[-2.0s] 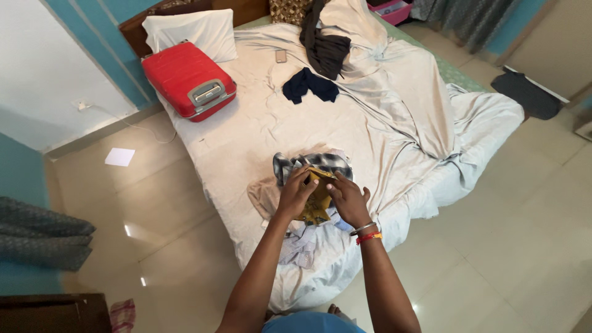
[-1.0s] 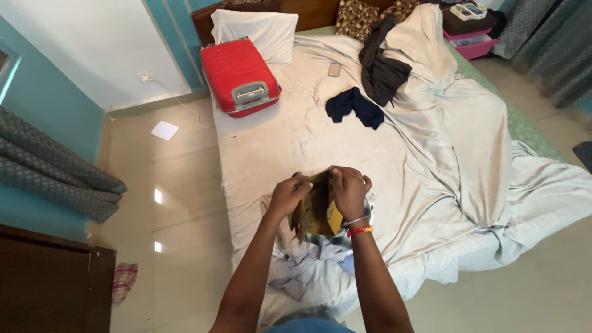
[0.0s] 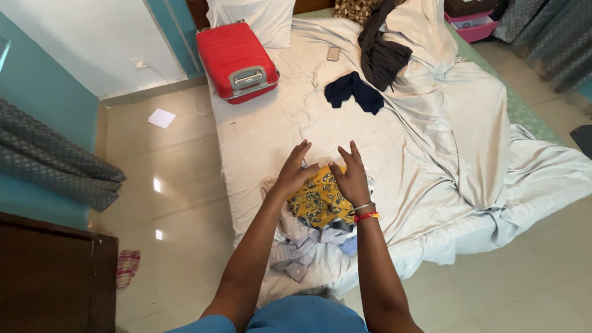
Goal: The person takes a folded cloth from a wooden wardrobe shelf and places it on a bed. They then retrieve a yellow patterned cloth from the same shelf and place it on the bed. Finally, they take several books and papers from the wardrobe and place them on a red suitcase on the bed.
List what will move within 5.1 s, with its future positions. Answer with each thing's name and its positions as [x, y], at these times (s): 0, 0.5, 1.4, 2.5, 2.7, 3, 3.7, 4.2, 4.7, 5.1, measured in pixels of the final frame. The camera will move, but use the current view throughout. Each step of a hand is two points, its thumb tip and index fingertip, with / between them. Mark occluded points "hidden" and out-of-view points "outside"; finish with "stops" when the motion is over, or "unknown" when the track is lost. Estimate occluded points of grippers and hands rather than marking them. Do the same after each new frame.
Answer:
left hand: [319, 168]/[309, 144] [286, 180]/[263, 152] [240, 213]/[214, 188] [150, 296]/[110, 279] [129, 323]/[86, 307] outside outside outside outside outside
right hand: [331, 165]/[340, 149] [321, 184]/[332, 170] [279, 205]/[287, 188] [195, 264]/[201, 240] [175, 286]/[180, 260] [139, 317]/[149, 288] outside outside outside outside

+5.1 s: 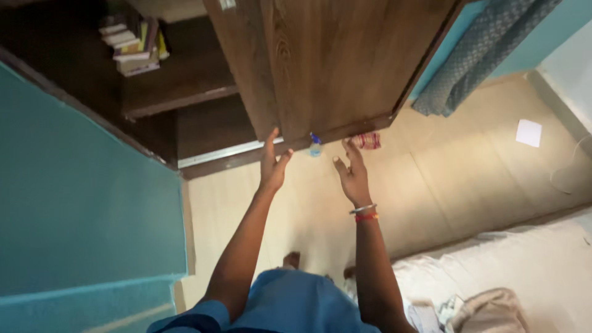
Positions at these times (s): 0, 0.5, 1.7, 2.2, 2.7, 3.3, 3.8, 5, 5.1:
left hand: [293, 151]/[277, 131] [301, 139]/[296, 119] [496, 178]/[493, 155] [548, 214]/[548, 197] [582, 221]/[589, 209] outside outside outside [590, 288]/outside
right hand: [337, 161]/[345, 143] [340, 161]/[350, 144] [553, 232]/[564, 227] outside outside outside outside outside outside

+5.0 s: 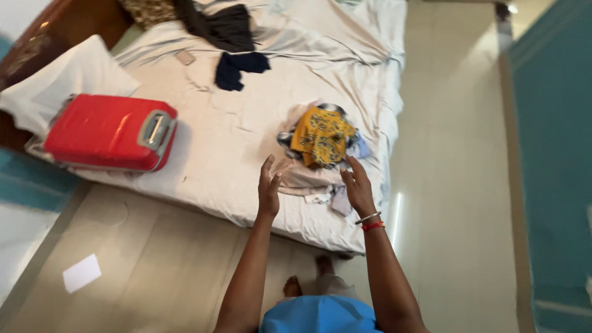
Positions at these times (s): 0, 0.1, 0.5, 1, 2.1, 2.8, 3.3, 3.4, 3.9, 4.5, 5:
left hand: [280, 174]/[272, 157] [286, 181]/[280, 164] [365, 198]/[361, 178] [447, 263]/[451, 240] outside outside outside outside outside unknown
right hand: [343, 171]/[349, 157] [351, 182]/[357, 168] [432, 224]/[441, 213] outside/[504, 331] outside outside outside outside outside unknown

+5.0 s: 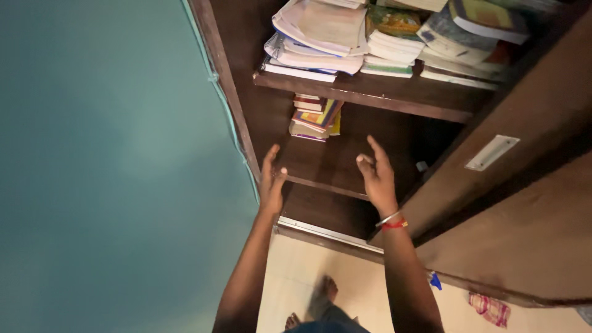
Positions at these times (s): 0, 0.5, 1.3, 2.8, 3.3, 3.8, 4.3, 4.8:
white book with blue stripe: hidden hidden hidden hidden [334, 13] [334, 29] [334, 24] [337, 25]
left hand: [284, 169]/[274, 145] [295, 118]/[283, 91] [307, 28]/[294, 0] [328, 9]/outside [326, 31]/[320, 5] [319, 30]/[321, 11] [317, 21]/[322, 9] [325, 27]/[324, 11]
right hand: [360, 158]/[371, 137] [361, 108]/[371, 89] [358, 43]/[371, 21] [344, 7]/outside [349, 25]/[345, 7] [349, 34]/[346, 18] [351, 30]/[350, 14] [352, 29]/[352, 16]

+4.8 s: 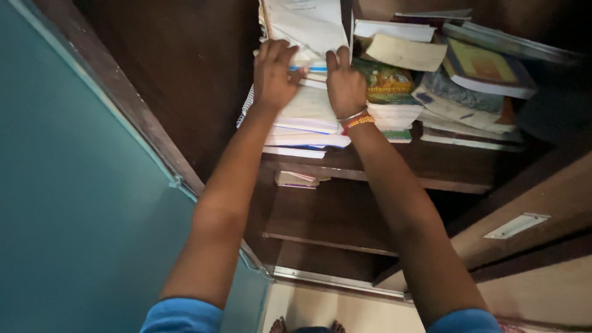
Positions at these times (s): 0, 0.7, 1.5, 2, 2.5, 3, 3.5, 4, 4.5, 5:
worn white book: [305, 26] [303, 23] [310, 28] [314, 42] [323, 55] [331, 60] [368, 150] [460, 272] outside outside
dark-covered book: [347, 23] [349, 12] [354, 11] [349, 10] [284, 11] [317, 43] [317, 43] [317, 43] [317, 43] hidden
white book with blue stripe: [314, 68] [308, 64] [314, 73] [317, 94] [270, 15] [316, 84] [316, 84] [316, 84] [316, 84] hidden
left hand: [298, 69]/[294, 49] [284, 51]/[266, 32] [284, 55]/[270, 36] [299, 69]/[279, 53] [308, 76]/[284, 45] [322, 92]/[310, 62] [323, 175]/[326, 136] [386, 288]/[387, 228] outside outside
right hand: [334, 69]/[332, 54] [338, 53]/[345, 38] [363, 51]/[381, 28] [344, 60]/[369, 35] [338, 72]/[354, 56] [349, 100]/[369, 70] [392, 178]/[406, 157] [490, 326]/[514, 291] outside outside

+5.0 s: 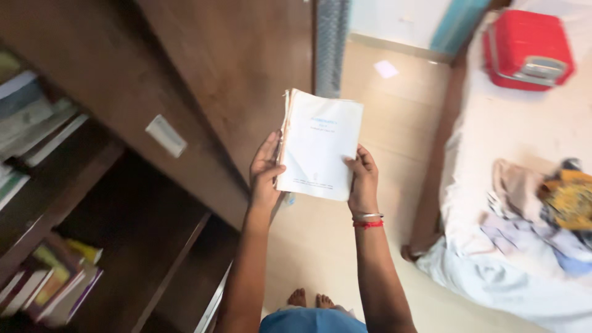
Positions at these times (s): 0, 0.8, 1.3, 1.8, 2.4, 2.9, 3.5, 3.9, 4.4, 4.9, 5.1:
worn white book: [320, 145] [469, 170] [515, 167] [552, 172] [572, 153] [580, 131] [581, 104] [589, 90] outside outside outside
left hand: [283, 171]/[276, 135] [425, 175]/[426, 144] [473, 166]/[474, 138] [509, 165]/[511, 142] [532, 146]/[537, 129] [541, 123]/[548, 109] [543, 99]/[549, 89] [550, 83]/[555, 77] [562, 70]/[568, 65] [584, 48]/[590, 42] [588, 45]/outside
right hand: [349, 159]/[349, 144] [499, 197]/[503, 180] [545, 194]/[547, 177] [579, 195]/[582, 180] outside outside outside outside outside outside outside

